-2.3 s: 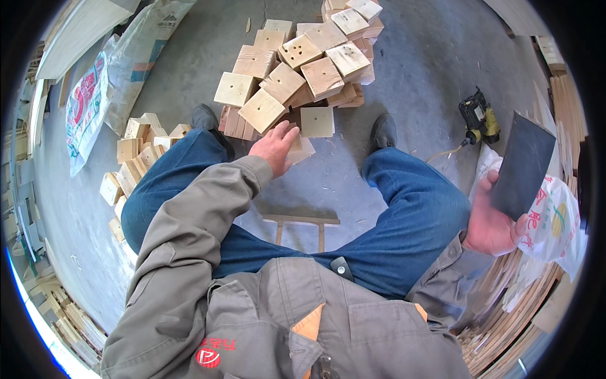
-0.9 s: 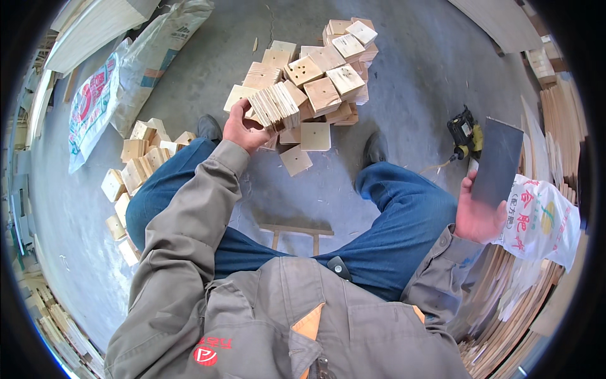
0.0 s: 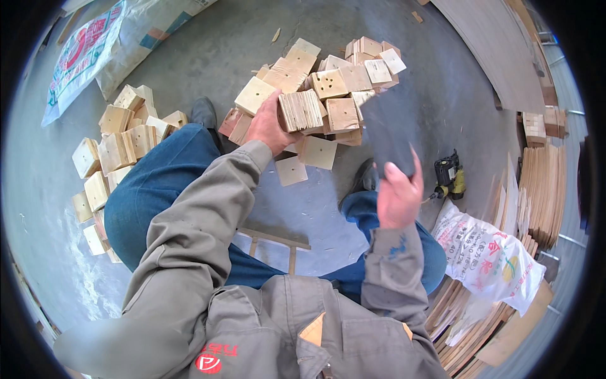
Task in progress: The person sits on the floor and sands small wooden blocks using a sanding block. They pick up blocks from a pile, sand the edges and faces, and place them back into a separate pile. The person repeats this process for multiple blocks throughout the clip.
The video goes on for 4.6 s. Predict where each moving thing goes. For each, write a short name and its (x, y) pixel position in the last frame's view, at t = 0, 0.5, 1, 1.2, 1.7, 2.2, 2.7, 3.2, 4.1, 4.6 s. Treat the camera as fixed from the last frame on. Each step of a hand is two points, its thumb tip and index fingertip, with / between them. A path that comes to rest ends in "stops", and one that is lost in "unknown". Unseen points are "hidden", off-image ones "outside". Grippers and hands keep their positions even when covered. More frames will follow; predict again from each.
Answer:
dark sanding block: (391, 133) (318, 114) (317, 79) (313, 108) (304, 84) (306, 132) (306, 122) (298, 85) (300, 87) (313, 124)
right hand: (390, 167)/(403, 140) (301, 152)/(325, 112) (309, 98)/(318, 72) (306, 130)/(312, 100) (299, 108)/(303, 79) (301, 155)/(302, 125) (300, 146)/(302, 115) (294, 108)/(298, 79) (296, 112)/(300, 82) (306, 148)/(311, 117)

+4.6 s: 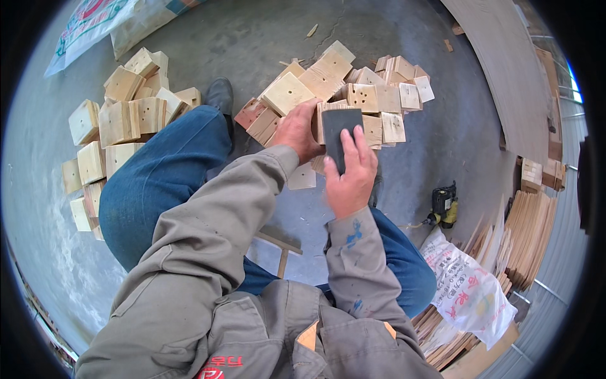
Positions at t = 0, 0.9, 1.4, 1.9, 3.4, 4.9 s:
dark sanding block: (344, 139) (454, 182) (445, 180) (439, 179) (340, 139) (339, 128)
left hand: (329, 145)/(318, 101) (325, 148)/(314, 91) (326, 139)/(324, 94) (318, 150)/(327, 120) (329, 139)/(314, 93) (328, 135)/(314, 94)
right hand: (330, 161)/(345, 132) (451, 194)/(466, 176) (443, 193)/(457, 173) (434, 190)/(447, 170) (329, 163)/(340, 134) (326, 153)/(337, 126)

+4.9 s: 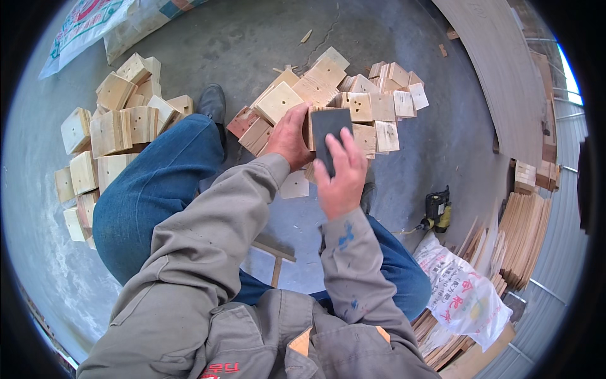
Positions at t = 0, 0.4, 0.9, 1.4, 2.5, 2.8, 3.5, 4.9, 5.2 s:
layered plywood block: (325, 125) (323, 126) (327, 122) (324, 128) (326, 129) (328, 128) (326, 126) (337, 139) (314, 103)
dark sanding block: (333, 139) (330, 131) (330, 154) (345, 108) (355, 119) (354, 162) (443, 208) (432, 219) (429, 221)
small wooden block: hidden hidden hidden hidden hidden hidden hidden (296, 207) (279, 195)
left hand: (322, 145)/(308, 104) (322, 143)/(309, 104) (323, 143)/(309, 103) (323, 147)/(310, 104) (321, 150)/(310, 105) (321, 149)/(310, 104) (321, 153)/(306, 99) (320, 167)/(334, 133) (309, 141)/(317, 107)
right hand: (320, 164)/(331, 138) (321, 158)/(328, 131) (318, 179)/(327, 154) (331, 131)/(344, 105) (343, 139)/(359, 116) (342, 183)/(358, 159) (432, 226)/(452, 207) (421, 239)/(440, 220) (419, 242)/(438, 222)

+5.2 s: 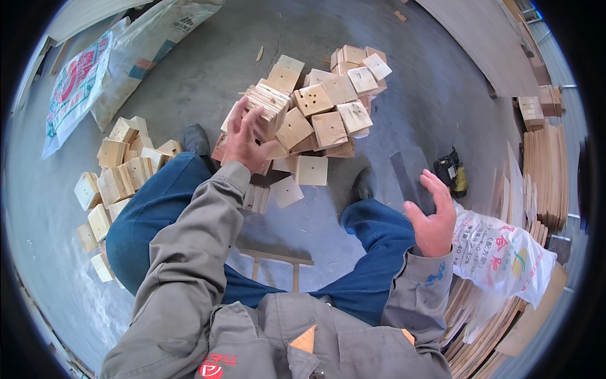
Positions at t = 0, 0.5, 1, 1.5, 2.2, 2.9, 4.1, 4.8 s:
layered plywood block: (264, 110) (266, 123) (270, 124) (278, 122) (322, 199) (327, 262) (282, 218) (337, 210)
dark sanding block: (414, 181) (406, 181) (392, 174) (331, 171) (374, 189) (380, 219) (357, 228) (360, 223)
left hand: (275, 145)/(266, 112) (271, 147)/(236, 114) (281, 149)/(244, 117) (288, 148)/(257, 115) (313, 226)/(300, 178) (310, 270)/(316, 271) (309, 270)/(250, 189) (339, 259)/(306, 199)
right hand: (411, 207)/(423, 179) (407, 206)/(417, 177) (394, 200)/(402, 171) (332, 201)/(337, 171) (360, 215)/(377, 190) (375, 222)/(394, 201) (355, 245)/(370, 218) (359, 230)/(365, 211)

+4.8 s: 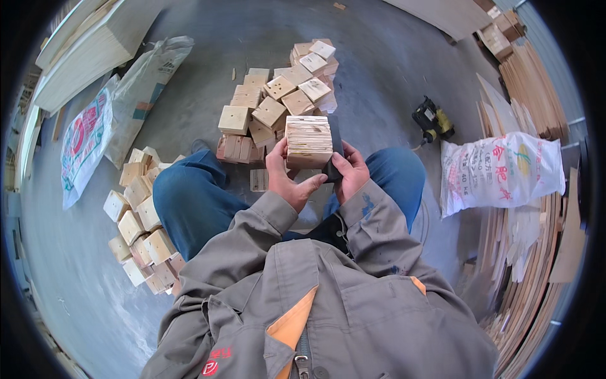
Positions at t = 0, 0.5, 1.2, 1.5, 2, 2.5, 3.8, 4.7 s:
layered plywood block: (309, 141) (299, 143) (305, 144) (310, 141) (314, 137) (316, 135) (318, 136) (321, 137)
dark sanding block: (334, 150) (326, 151) (329, 155) (332, 168) (332, 168) (335, 167) stops
left hand: (323, 176)/(283, 139) (298, 162)/(281, 141) (299, 160)/(287, 139) (302, 161)/(286, 139) (302, 162)/(300, 141) (300, 164)/(300, 141) (308, 164)/(283, 123) (290, 153)/(282, 125)
right hand: (334, 153)/(336, 140) (327, 152)/(328, 142) (330, 152)/(330, 144) (336, 151)/(333, 144) (340, 151)/(334, 141) (343, 149)/(334, 138) (349, 147)/(334, 137) (352, 148)/(334, 142)

